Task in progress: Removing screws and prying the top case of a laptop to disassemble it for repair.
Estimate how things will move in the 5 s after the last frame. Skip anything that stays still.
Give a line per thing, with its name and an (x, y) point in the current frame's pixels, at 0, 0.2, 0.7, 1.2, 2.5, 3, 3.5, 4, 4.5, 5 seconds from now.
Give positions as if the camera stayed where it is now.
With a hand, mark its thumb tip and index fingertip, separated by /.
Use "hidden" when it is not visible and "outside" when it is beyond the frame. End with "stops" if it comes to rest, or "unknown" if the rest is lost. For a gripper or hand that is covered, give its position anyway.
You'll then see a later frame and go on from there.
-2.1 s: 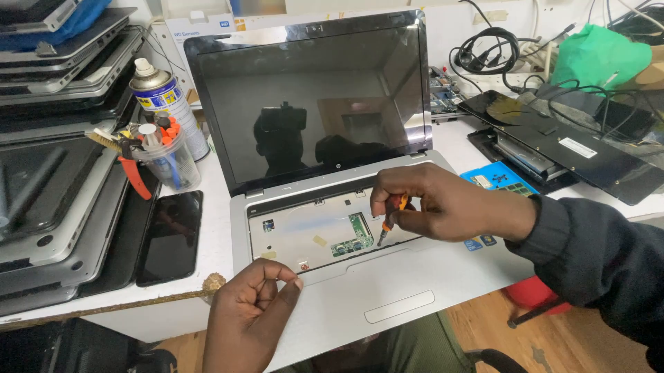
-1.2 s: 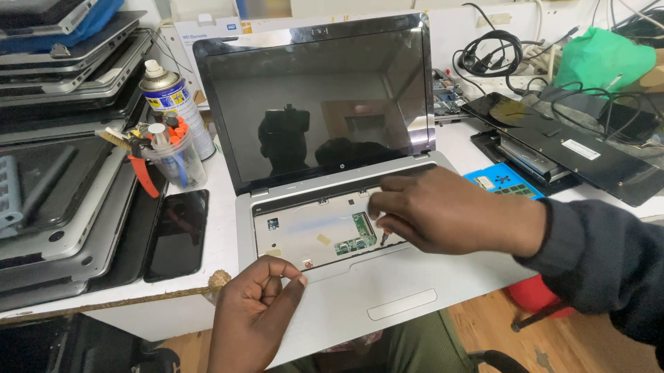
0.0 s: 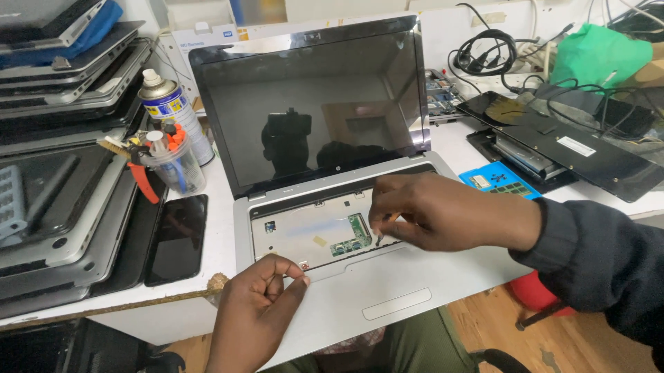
orange and red screwdriver: (389, 222) (389, 224) (386, 222) (384, 223) (395, 221) (417, 207) (485, 166) (470, 155) (462, 156) (458, 157)
left hand: (303, 278)/(300, 287) (328, 273)/(326, 274) (366, 239)/(366, 241) (376, 240)/(376, 238) (372, 239)/(380, 232) (374, 240)/(382, 241) (315, 193)/(311, 201) (304, 217)/(309, 223) (350, 203)/(354, 211) (416, 220)/(421, 228)
right hand: (382, 228)/(379, 237) (423, 215)/(383, 242) (392, 225)/(373, 229) (406, 225)/(378, 227) (402, 231)/(385, 225) (418, 208)/(405, 207) (486, 169)/(480, 154) (464, 155)/(463, 148) (455, 152)/(453, 151) (453, 145)/(451, 146)

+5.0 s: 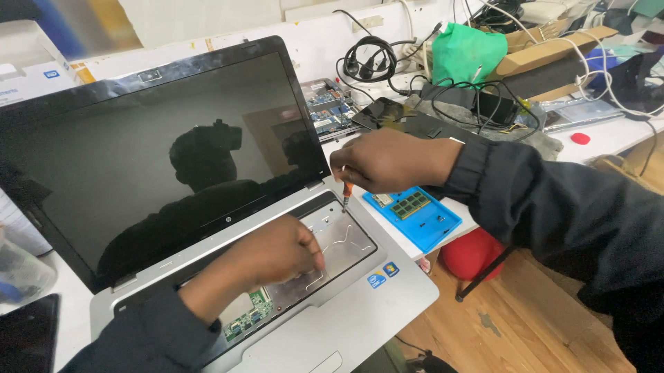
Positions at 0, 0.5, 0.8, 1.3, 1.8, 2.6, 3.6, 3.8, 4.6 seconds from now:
orange and red screwdriver: (348, 185) (349, 178) (347, 172) (347, 173) (349, 186) (343, 180) (355, 178) (403, 177) (435, 211)
left hand: (314, 267)/(323, 272) (412, 214)/(408, 218) (419, 202)/(416, 208) (415, 214)/(417, 207) (365, 243)/(396, 251) (310, 211)/(323, 189) (311, 210)/(321, 191) (310, 210)/(325, 191) (312, 208)/(327, 191)
right hand: (339, 175)/(339, 173) (346, 169)/(337, 169) (341, 181)/(334, 173) (338, 185)/(333, 176) (340, 173)/(332, 172) (351, 187)/(335, 185) (349, 170)/(346, 173) (393, 181)/(387, 178) (442, 215)/(417, 213)

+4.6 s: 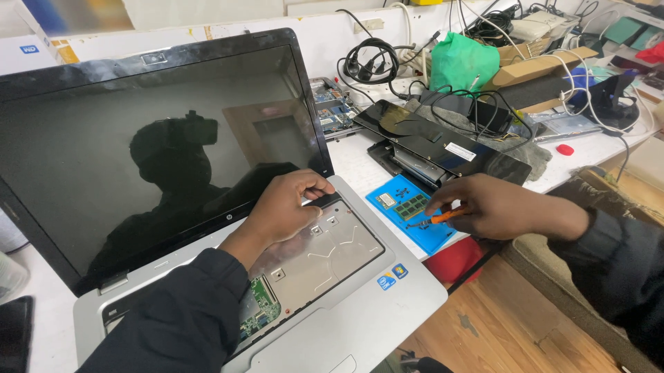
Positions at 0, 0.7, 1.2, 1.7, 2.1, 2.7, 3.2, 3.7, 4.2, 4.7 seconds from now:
orange and red screwdriver: (444, 217) (445, 222) (441, 225) (440, 228) (431, 221) (427, 201) (397, 229) (343, 277) (347, 272) (344, 285)
left hand: (318, 210)/(335, 193) (316, 212)/(334, 193) (315, 212)/(334, 194) (315, 211)/(335, 194) (317, 213)/(333, 195) (307, 198)/(329, 188) (211, 283)/(223, 246) outside outside outside
right hand: (451, 220)/(425, 218) (459, 229)/(408, 223) (441, 233)/(408, 227) (447, 235)/(409, 220) (425, 223)/(411, 223) (438, 221)/(426, 213) (396, 242)/(386, 235) (349, 278)/(333, 273) (351, 276)/(334, 269) (329, 290)/(325, 286)

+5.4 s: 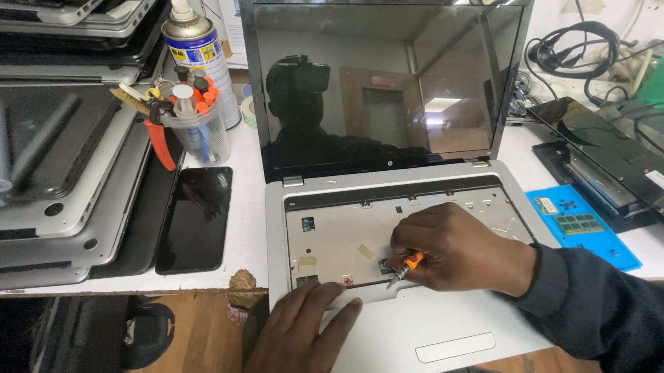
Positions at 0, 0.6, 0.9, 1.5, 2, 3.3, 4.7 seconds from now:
orange and red screwdriver: (409, 264) (451, 227) (455, 221) (490, 216) stops
left hand: outside/(356, 304) outside/(357, 301) (380, 255)/(387, 246) (406, 254)/(409, 258) (408, 243)/(410, 252) (385, 262)/(396, 264) (404, 262)/(419, 270)
right hand: (388, 267)/(401, 256) (428, 237)/(437, 231) (449, 237)/(453, 219) (485, 227)/(480, 212) (485, 227)/(480, 215) (481, 237)/(471, 215) (481, 233)/(470, 220)

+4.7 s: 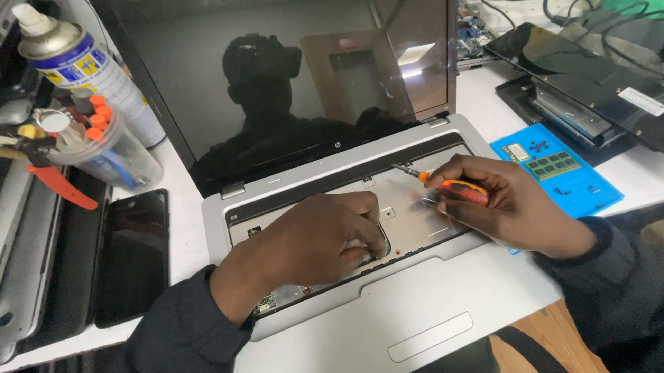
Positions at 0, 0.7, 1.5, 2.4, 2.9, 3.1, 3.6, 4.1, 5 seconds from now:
orange and red screwdriver: (448, 184) (446, 186) (449, 184) (469, 170) (327, 171) (306, 174) (313, 190) (491, 236) (260, 241)
left hand: (364, 255)/(382, 260) (365, 249)/(375, 256) (239, 220)/(246, 207) (226, 278)/(224, 243) (256, 351)/(250, 322) outside/(252, 355) outside/(251, 359) (225, 328)/(233, 304) (249, 292)/(236, 312)
right hand: (442, 204)/(429, 192) (438, 207)/(428, 191) (444, 211)/(430, 186) (451, 178)/(445, 170) (305, 161)/(323, 178) (282, 166)/(299, 184) (303, 189)/(305, 190) (467, 253)/(454, 238) (264, 295)/(251, 250)

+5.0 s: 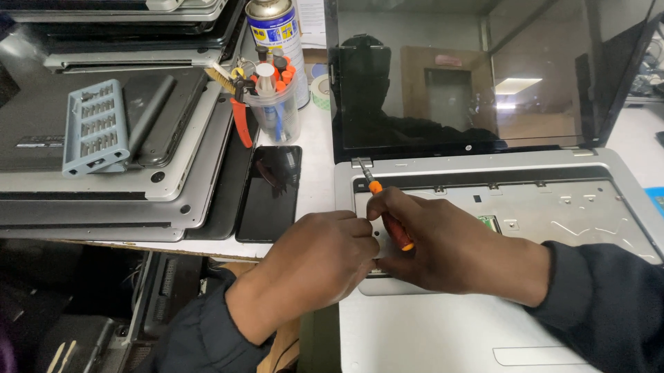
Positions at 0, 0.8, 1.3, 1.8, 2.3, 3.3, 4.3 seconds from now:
orange and red screwdriver: (386, 212) (432, 192) (629, 293) (641, 286) (658, 291) (663, 179) outside
open silver HP laptop: (472, 177) (472, 177) (473, 174) (483, 172) (474, 171) (450, 174) (458, 176)
left hand: (371, 252)/(357, 266) (371, 275)/(362, 264) outside/(404, 289) (434, 316)/(430, 287) (433, 327)/(418, 286) (398, 185)/(374, 161) (351, 190)/(331, 181)
right hand: (377, 261)/(375, 218) (426, 230)/(419, 203) outside/(602, 280) outside/(615, 277) outside/(627, 289) (640, 199)/(651, 169) outside

